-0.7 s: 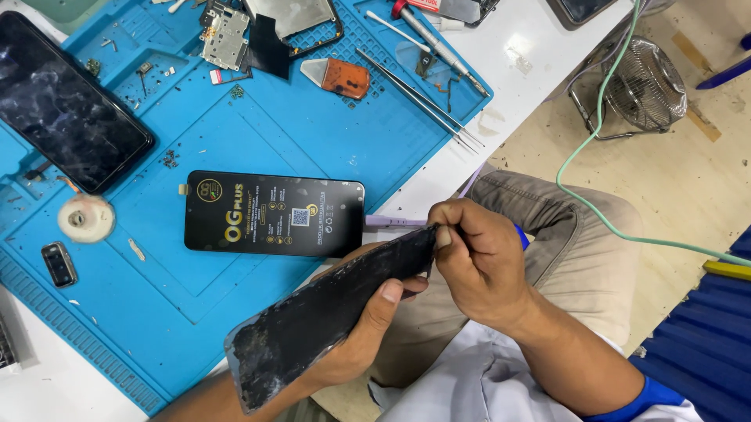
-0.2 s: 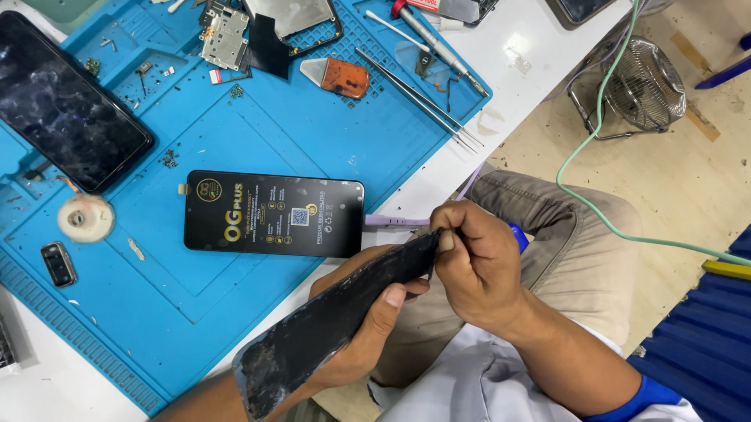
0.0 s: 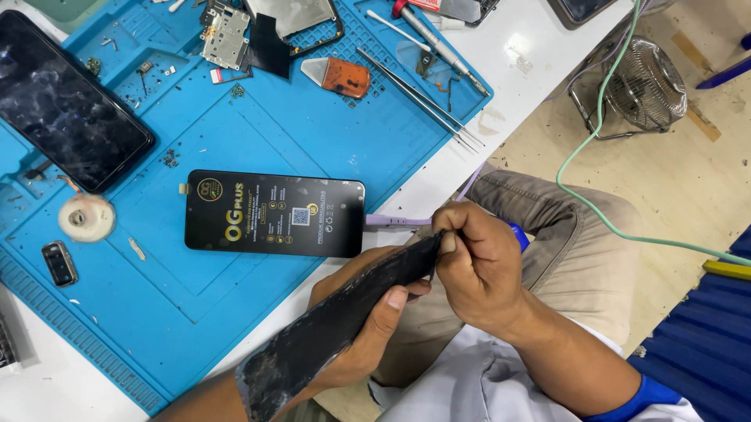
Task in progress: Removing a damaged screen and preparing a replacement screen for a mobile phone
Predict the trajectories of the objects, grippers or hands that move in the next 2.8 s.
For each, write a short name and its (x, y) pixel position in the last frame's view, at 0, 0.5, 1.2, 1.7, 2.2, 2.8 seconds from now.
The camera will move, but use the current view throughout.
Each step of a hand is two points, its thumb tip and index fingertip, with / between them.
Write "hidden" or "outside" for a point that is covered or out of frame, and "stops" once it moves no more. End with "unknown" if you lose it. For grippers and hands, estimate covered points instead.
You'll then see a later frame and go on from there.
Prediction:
damaged black phone screen: (332, 325) (336, 327) (324, 319) (345, 300) (332, 296) (343, 297)
left hand: (400, 289)/(420, 257) (399, 292)/(419, 252) (396, 280)/(417, 246) (403, 279)/(417, 252) (393, 272)/(413, 262) (404, 271)/(414, 247)
right hand: (452, 235)/(441, 246) (453, 237)/(441, 246) (439, 230)/(432, 236) (444, 225)/(435, 241) (442, 221)/(432, 234) (456, 220)/(436, 217)

